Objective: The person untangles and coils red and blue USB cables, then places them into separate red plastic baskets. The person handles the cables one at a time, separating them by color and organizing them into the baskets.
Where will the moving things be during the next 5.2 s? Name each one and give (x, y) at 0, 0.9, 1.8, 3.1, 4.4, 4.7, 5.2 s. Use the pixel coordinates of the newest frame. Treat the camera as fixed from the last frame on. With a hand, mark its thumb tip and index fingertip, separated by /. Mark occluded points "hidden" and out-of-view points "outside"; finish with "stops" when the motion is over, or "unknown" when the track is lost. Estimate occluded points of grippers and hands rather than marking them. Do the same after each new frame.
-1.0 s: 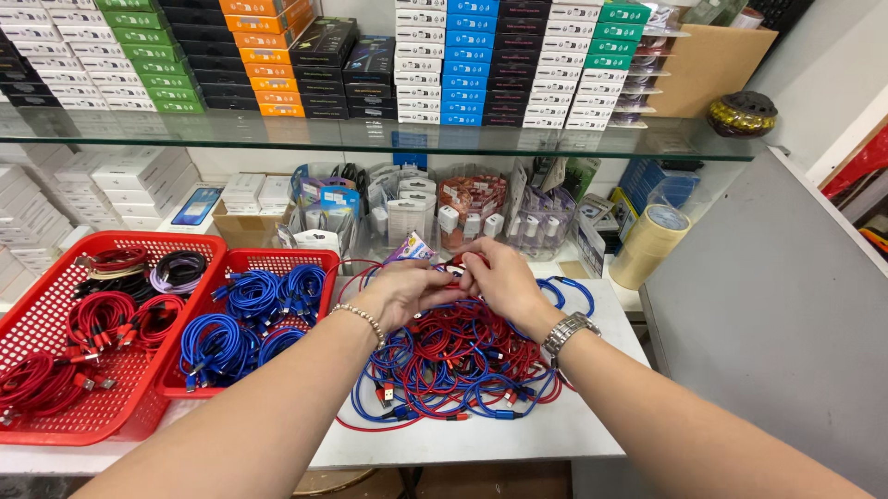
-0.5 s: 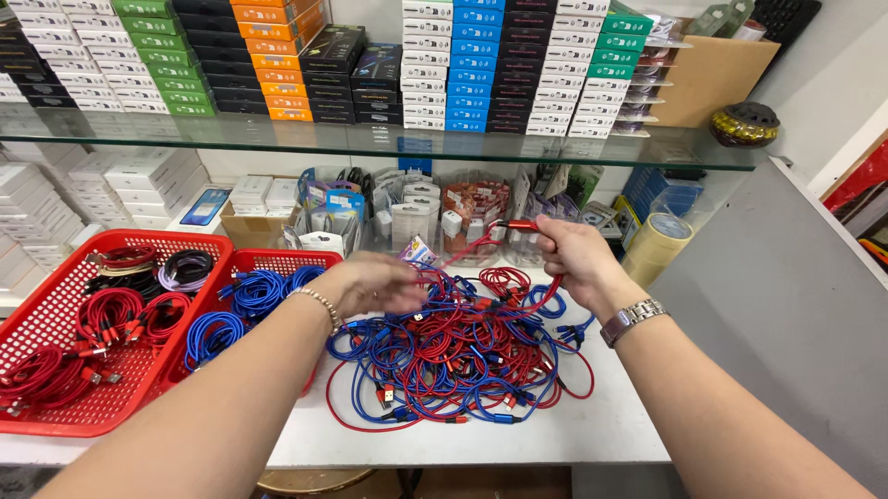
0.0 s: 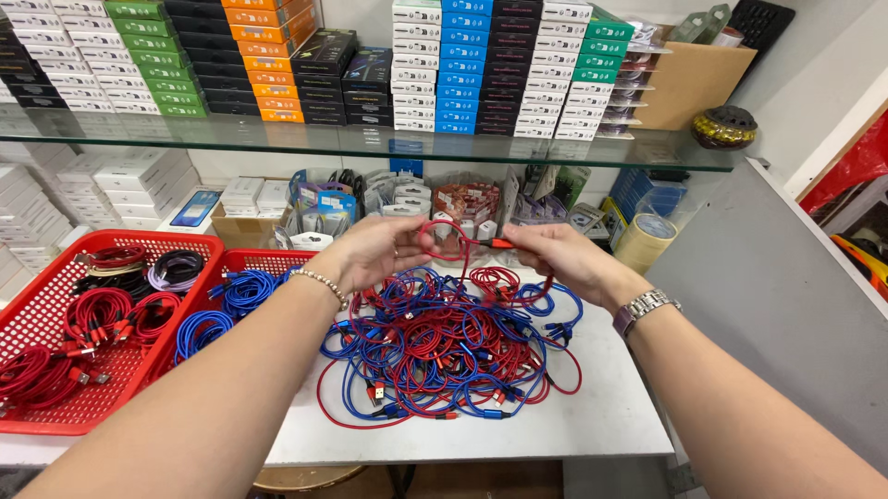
red braided USB cable: (472, 241) (529, 241) (531, 228) (481, 253) (436, 268) (432, 258) (422, 256)
left hand: (421, 214)/(433, 227) (431, 291)/(434, 293) (396, 291)/(386, 295) (413, 258)/(419, 274) (420, 232)/(440, 244) (448, 250)/(444, 269) (352, 207)/(360, 216)
right hand: (506, 233)/(508, 258) (584, 225)/(574, 243) (615, 199)/(603, 204) (569, 243)/(576, 258) (463, 274)/(452, 292) (477, 247)/(459, 261) (530, 350)/(517, 368)

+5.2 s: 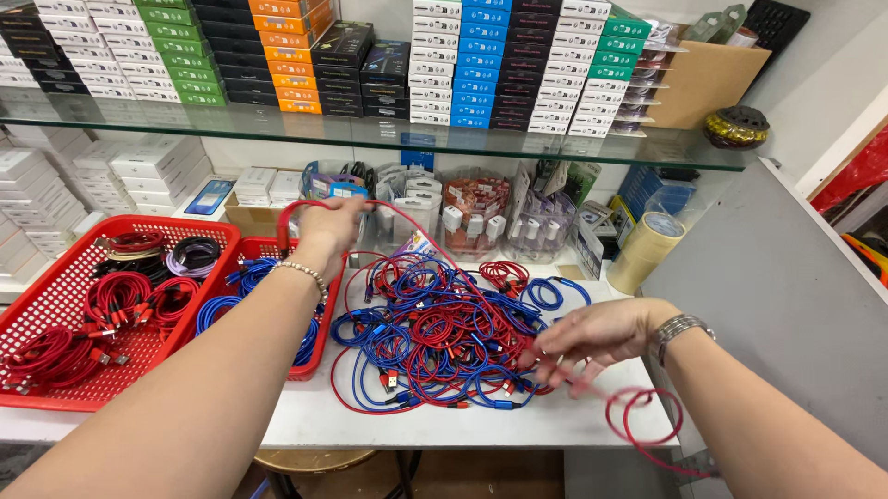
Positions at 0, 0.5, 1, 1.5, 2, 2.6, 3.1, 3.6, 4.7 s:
red braided USB cable: (433, 247) (471, 288) (481, 216) (410, 265) (461, 231) (452, 254) (432, 236) (474, 229) (405, 251)
left hand: (364, 197)/(372, 205) (427, 237)/(418, 267) (426, 233)/(429, 254) (434, 197)/(446, 206) (444, 207)/(457, 234) (455, 233)/(461, 268) (434, 175)/(449, 186) (455, 185)/(458, 204) (402, 237)/(400, 257)
right hand: (539, 341)/(525, 360) (540, 322)/(541, 327) (518, 227)/(509, 240) (410, 314)/(384, 331) (517, 209)/(507, 220) (484, 226)/(470, 250) (446, 297)/(423, 315) (517, 236)/(502, 245) (547, 250)/(534, 257)

